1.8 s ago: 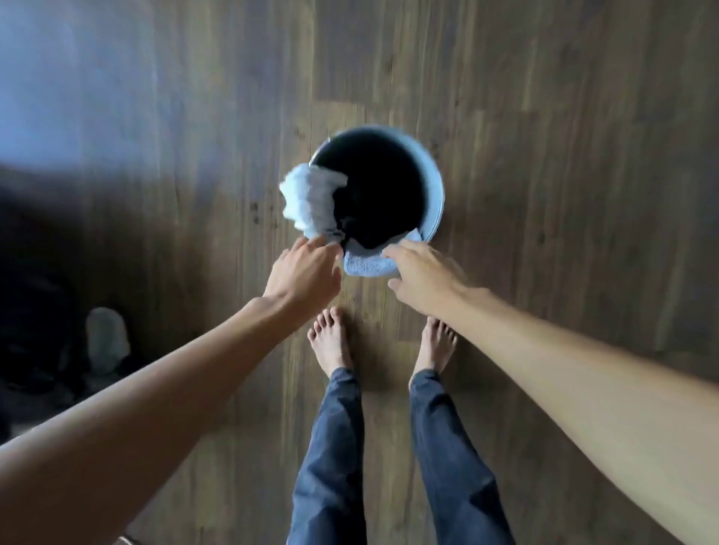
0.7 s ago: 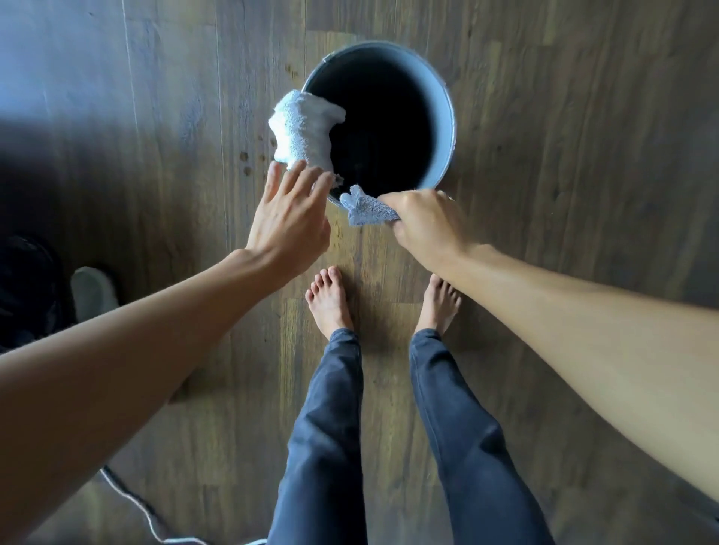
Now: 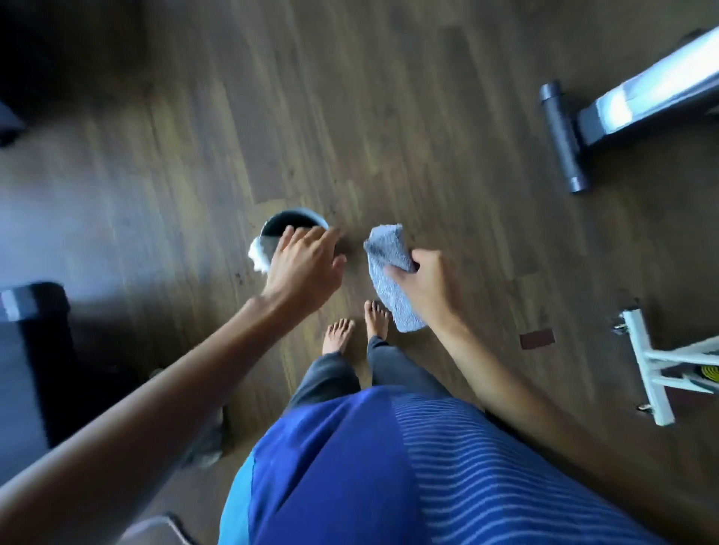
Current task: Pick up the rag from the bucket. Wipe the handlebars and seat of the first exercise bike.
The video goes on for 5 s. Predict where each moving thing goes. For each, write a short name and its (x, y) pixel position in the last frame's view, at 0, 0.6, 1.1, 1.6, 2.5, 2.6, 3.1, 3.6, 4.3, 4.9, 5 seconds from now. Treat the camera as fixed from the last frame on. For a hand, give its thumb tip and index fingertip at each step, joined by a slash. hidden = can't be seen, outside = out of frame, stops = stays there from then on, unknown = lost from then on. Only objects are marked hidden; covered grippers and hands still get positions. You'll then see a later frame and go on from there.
gray cleaning rag: (392, 275) (660, 369) outside outside outside outside outside outside outside outside outside
left hand: (341, 256)/(338, 232) (629, 299)/(649, 278) outside outside outside outside outside outside outside outside outside
right hand: (390, 270)/(411, 281) (674, 360)/(674, 388) outside outside outside outside outside outside outside outside outside

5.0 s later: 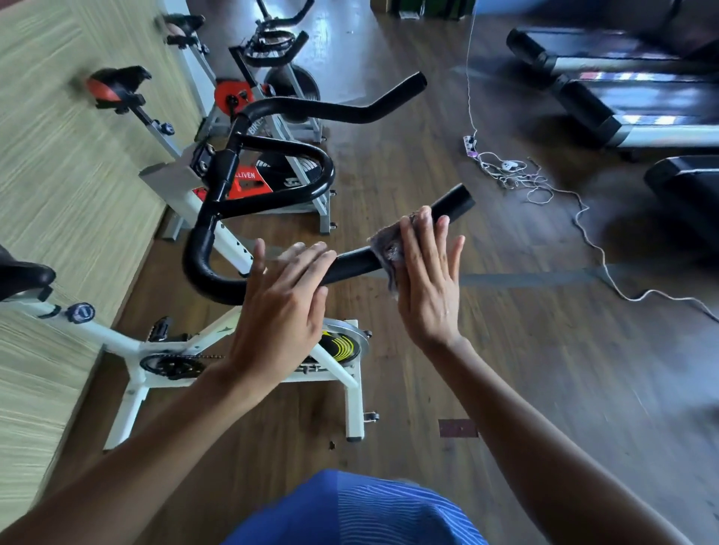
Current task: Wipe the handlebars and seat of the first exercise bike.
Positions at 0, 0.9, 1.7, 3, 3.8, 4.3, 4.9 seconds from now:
gray cleaning rag: (393, 249) (332, 276) (251, 294) (251, 287) (205, 278) (191, 263) (202, 264)
left hand: (317, 285)/(326, 251) (237, 310)/(216, 264) (212, 314)/(205, 268) (258, 295)/(239, 263) (203, 293)/(211, 256) (180, 274)/(209, 240) (194, 266)/(223, 247)
right hand: (402, 256)/(413, 219) (329, 288)/(349, 258) (246, 305)/(270, 273) (296, 305)/(291, 267) (264, 291)/(291, 271) (260, 294)/(286, 270) (258, 295)/(282, 271)

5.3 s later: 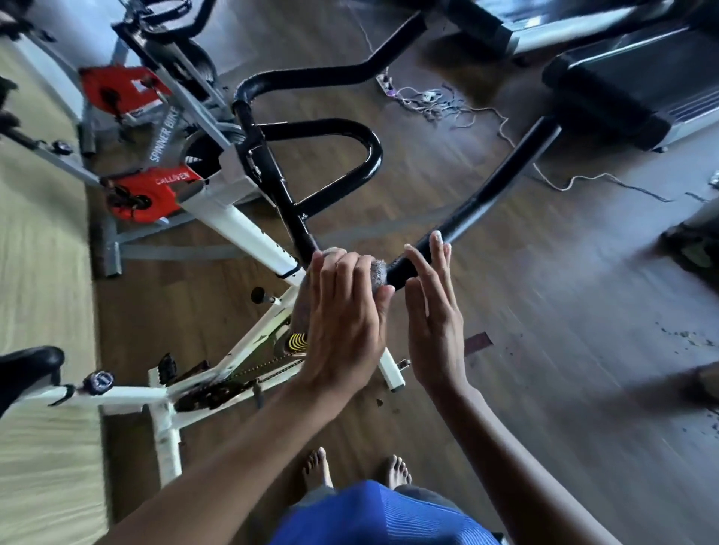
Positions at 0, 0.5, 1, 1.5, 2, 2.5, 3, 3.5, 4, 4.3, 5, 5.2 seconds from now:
gray cleaning rag: (371, 274) (336, 307) (324, 285) (386, 263) (424, 237) (470, 195) (517, 141) (513, 143) (483, 239) (568, 315) outside outside
left hand: (385, 281)/(364, 259) (354, 280)/(366, 250) (340, 199)/(360, 190) (367, 189)/(374, 148) (371, 193)/(376, 146) (371, 195)/(376, 147) (371, 194)/(375, 145) (370, 196)/(374, 145) (419, 213)/(444, 175) (535, 255)/(570, 230) outside outside
right hand: (414, 280)/(410, 250) (367, 296)/(358, 277) (330, 274)/(362, 256) (400, 243)/(447, 227) (426, 234)/(478, 210) (472, 199)/(526, 161) (513, 150)/(568, 109) (506, 155)/(566, 112) (500, 228)/(555, 201) (577, 300)/(642, 283) outside outside

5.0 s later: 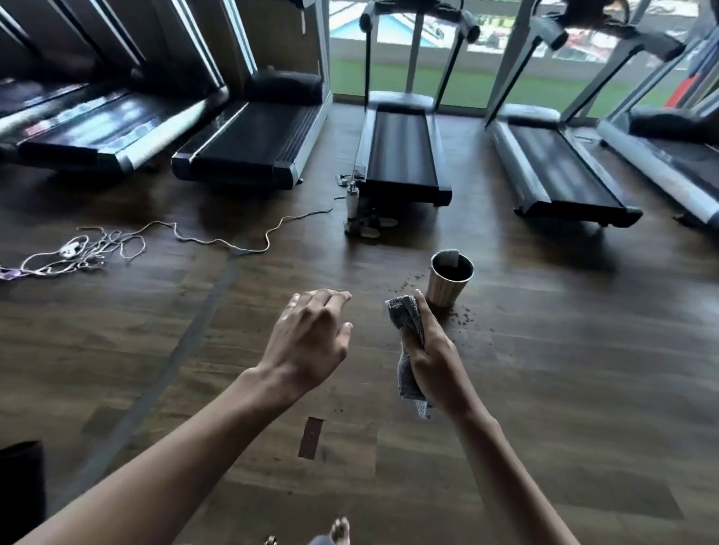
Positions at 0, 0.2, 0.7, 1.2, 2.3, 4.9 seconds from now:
gray cleaning rag: (409, 346) (376, 305) (194, 245) (69, 281) outside outside
left hand: (345, 317)/(343, 285) (305, 278)/(303, 251) (139, 241)/(119, 225) (3, 302)/outside (5, 461)/outside outside
right hand: (397, 324)/(410, 286) (361, 286)/(370, 251) (178, 236)/(165, 207) (47, 285)/outside outside outside

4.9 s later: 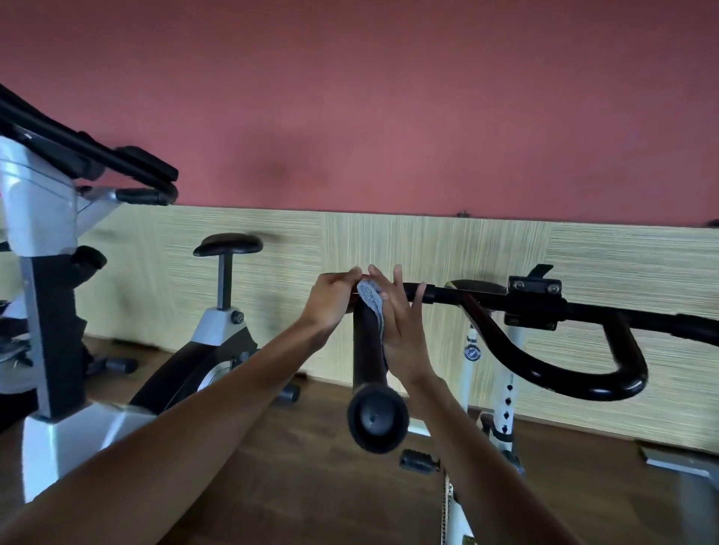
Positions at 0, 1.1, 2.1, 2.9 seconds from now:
gray cleaning rag: (372, 301) (407, 293) (486, 463) (380, 437)
left hand: (356, 276)/(361, 277) (368, 282)/(380, 276) (384, 360)/(411, 382) (363, 382)/(332, 409)
right hand: (384, 297)/(365, 274) (416, 288)/(422, 273) (532, 412)/(529, 388) (380, 438)/(424, 456)

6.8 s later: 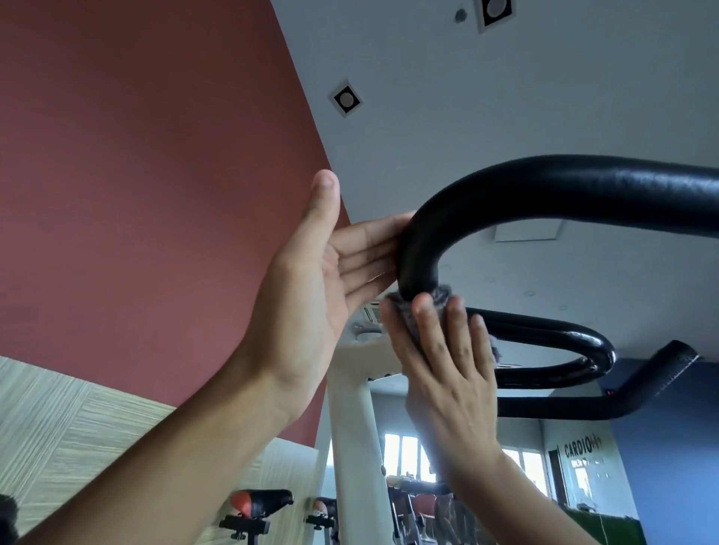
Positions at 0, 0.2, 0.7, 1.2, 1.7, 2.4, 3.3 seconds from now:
gray cleaning rag: (433, 315) (434, 325) (429, 332) (426, 444) outside outside outside
left hand: (330, 182)/(427, 228) (333, 195)/(420, 229) (342, 188)/(415, 225) (360, 177)/(424, 212) (452, 375)/(425, 412) unknown
right hand: (441, 353)/(397, 295) (442, 358)/(396, 303) (424, 353)/(424, 300) (419, 416)/(421, 339) (663, 434)/(507, 349) outside outside

